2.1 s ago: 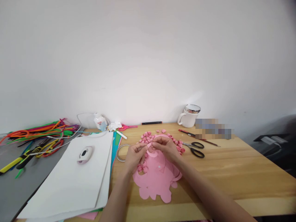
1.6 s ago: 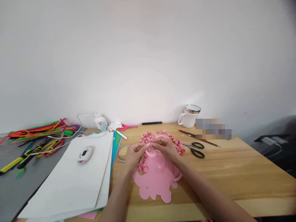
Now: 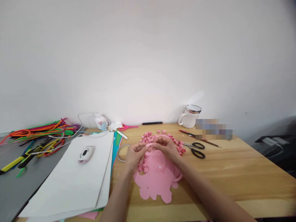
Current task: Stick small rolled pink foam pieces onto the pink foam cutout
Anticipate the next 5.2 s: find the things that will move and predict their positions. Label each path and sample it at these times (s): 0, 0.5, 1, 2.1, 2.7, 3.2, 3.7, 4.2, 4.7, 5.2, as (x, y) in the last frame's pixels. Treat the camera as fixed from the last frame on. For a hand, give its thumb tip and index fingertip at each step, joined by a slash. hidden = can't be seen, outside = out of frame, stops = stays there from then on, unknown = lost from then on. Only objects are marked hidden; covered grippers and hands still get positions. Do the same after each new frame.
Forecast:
left hand: (150, 146)/(149, 146) (149, 146)/(150, 146) (151, 147)/(150, 151) (151, 148)/(149, 149) (151, 147)/(149, 152) (150, 148)/(147, 147) (149, 146)/(147, 146) (146, 144)/(142, 149) (151, 148)/(149, 146) (150, 149)/(150, 147)
right hand: (154, 145)/(153, 143) (153, 144)/(151, 140) (153, 145)/(152, 143) (151, 148)/(150, 143) (150, 147)/(150, 146) (150, 149)/(147, 149) (150, 147)/(147, 146) stops

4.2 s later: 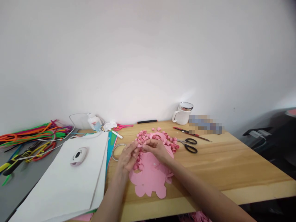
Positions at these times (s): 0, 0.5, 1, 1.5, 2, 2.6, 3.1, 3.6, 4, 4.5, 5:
left hand: (140, 143)/(136, 148) (146, 146)/(144, 145) (144, 147)/(144, 146) (143, 145)/(141, 140) (144, 148)/(143, 142) (144, 148)/(143, 142) (145, 148)/(144, 147) (141, 142)/(140, 145) (143, 143)/(141, 144) (143, 144)/(142, 143) (143, 146)/(143, 139)
right hand: (143, 147)/(143, 147) (145, 144)/(144, 145) (144, 144)/(143, 146) (145, 145)/(143, 144) (144, 145)/(143, 147) (145, 145)/(144, 143) (145, 145)/(144, 140) (140, 150)/(143, 144) (143, 147)/(145, 143) (144, 144)/(146, 142) (144, 146)/(146, 144)

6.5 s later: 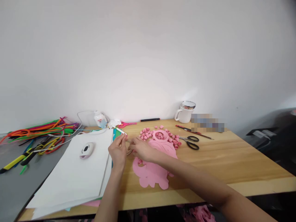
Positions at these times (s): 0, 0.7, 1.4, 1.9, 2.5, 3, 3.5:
white tape roll: (128, 148) (133, 143) (132, 144) (134, 144) (132, 144) (133, 145) (132, 148)
black-handled scissors: (187, 141) (187, 141) (187, 141) (191, 142) (149, 148) (151, 145) (201, 149)
left hand: (125, 137)/(127, 134) (125, 137)/(126, 134) (122, 139)/(122, 135) (125, 139)/(124, 136) (122, 139)/(120, 136) (122, 141)/(121, 136) (126, 143)/(128, 139)
right hand: (134, 150)/(131, 152) (134, 142)/(137, 138) (170, 132)/(163, 129) (198, 145)/(192, 139) (146, 156)/(145, 149) (148, 147)/(149, 145) (203, 148)/(196, 145)

